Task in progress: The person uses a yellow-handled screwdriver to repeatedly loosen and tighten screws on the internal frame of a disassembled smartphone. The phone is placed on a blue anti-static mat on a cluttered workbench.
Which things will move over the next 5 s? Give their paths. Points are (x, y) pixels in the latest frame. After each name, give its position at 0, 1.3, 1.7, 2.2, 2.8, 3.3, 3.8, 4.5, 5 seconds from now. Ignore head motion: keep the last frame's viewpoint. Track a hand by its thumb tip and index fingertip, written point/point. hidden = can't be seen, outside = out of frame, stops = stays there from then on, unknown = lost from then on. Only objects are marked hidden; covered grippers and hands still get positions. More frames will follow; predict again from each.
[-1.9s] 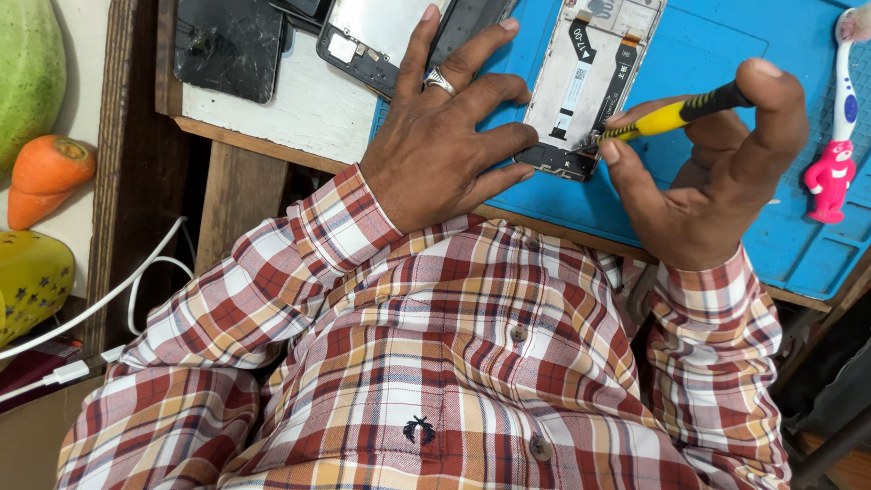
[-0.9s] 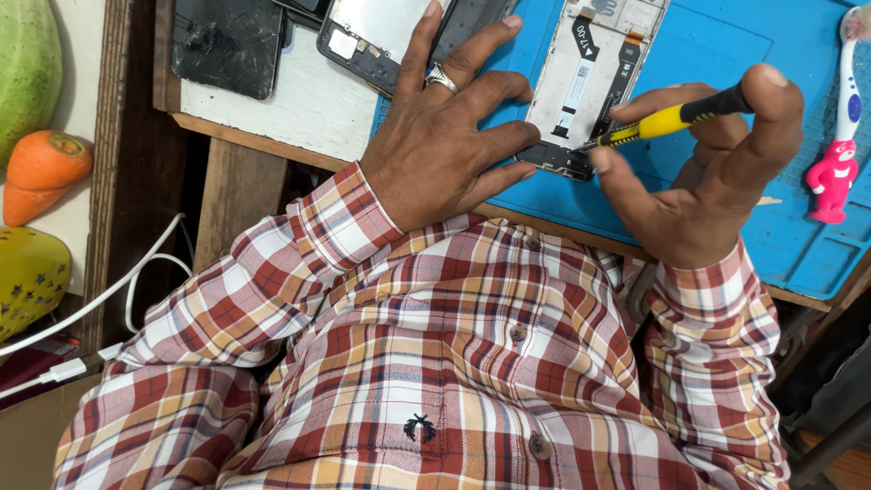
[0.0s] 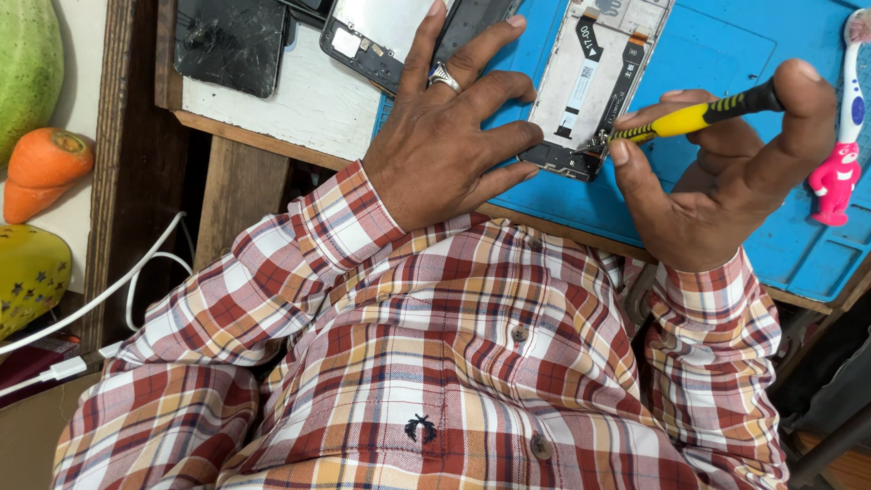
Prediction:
yellow and black screwdriver: (680, 121) (665, 132) (672, 125) (667, 131) (672, 125) (674, 125) (686, 121) (676, 122) (666, 128)
right hand: (623, 145)/(782, 87) (606, 156)/(759, 102) (615, 150)/(770, 97) (606, 153)/(766, 97) (612, 151)/(775, 95) (609, 151)/(779, 90) (627, 147)/(795, 89) (620, 147)/(783, 84) (605, 154)/(764, 104)

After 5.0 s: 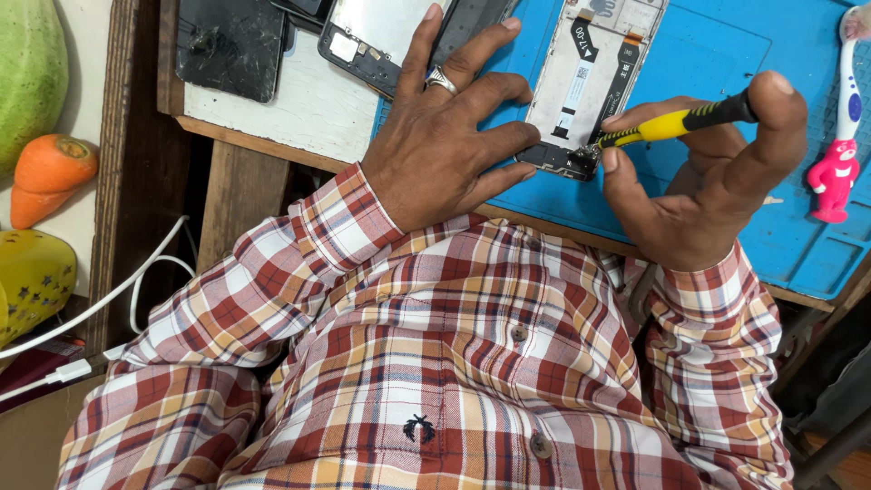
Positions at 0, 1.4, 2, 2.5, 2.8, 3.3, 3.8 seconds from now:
yellow and black screwdriver: (664, 127) (675, 121) (661, 132) (668, 123) (692, 118) (778, 110) (850, 103)
left hand: (524, 177)/(516, 151) (526, 179)/(517, 151) (526, 178)/(516, 151) (525, 179)/(516, 152) (524, 179)/(515, 152) (589, 185)/(588, 156) (629, 148)/(621, 140)
right hand: (604, 154)/(760, 100) (619, 147)/(781, 86) (605, 152)/(765, 94) (611, 149)/(771, 93) (627, 145)/(790, 91) (684, 145)/(849, 117) (754, 136)/(805, 130)

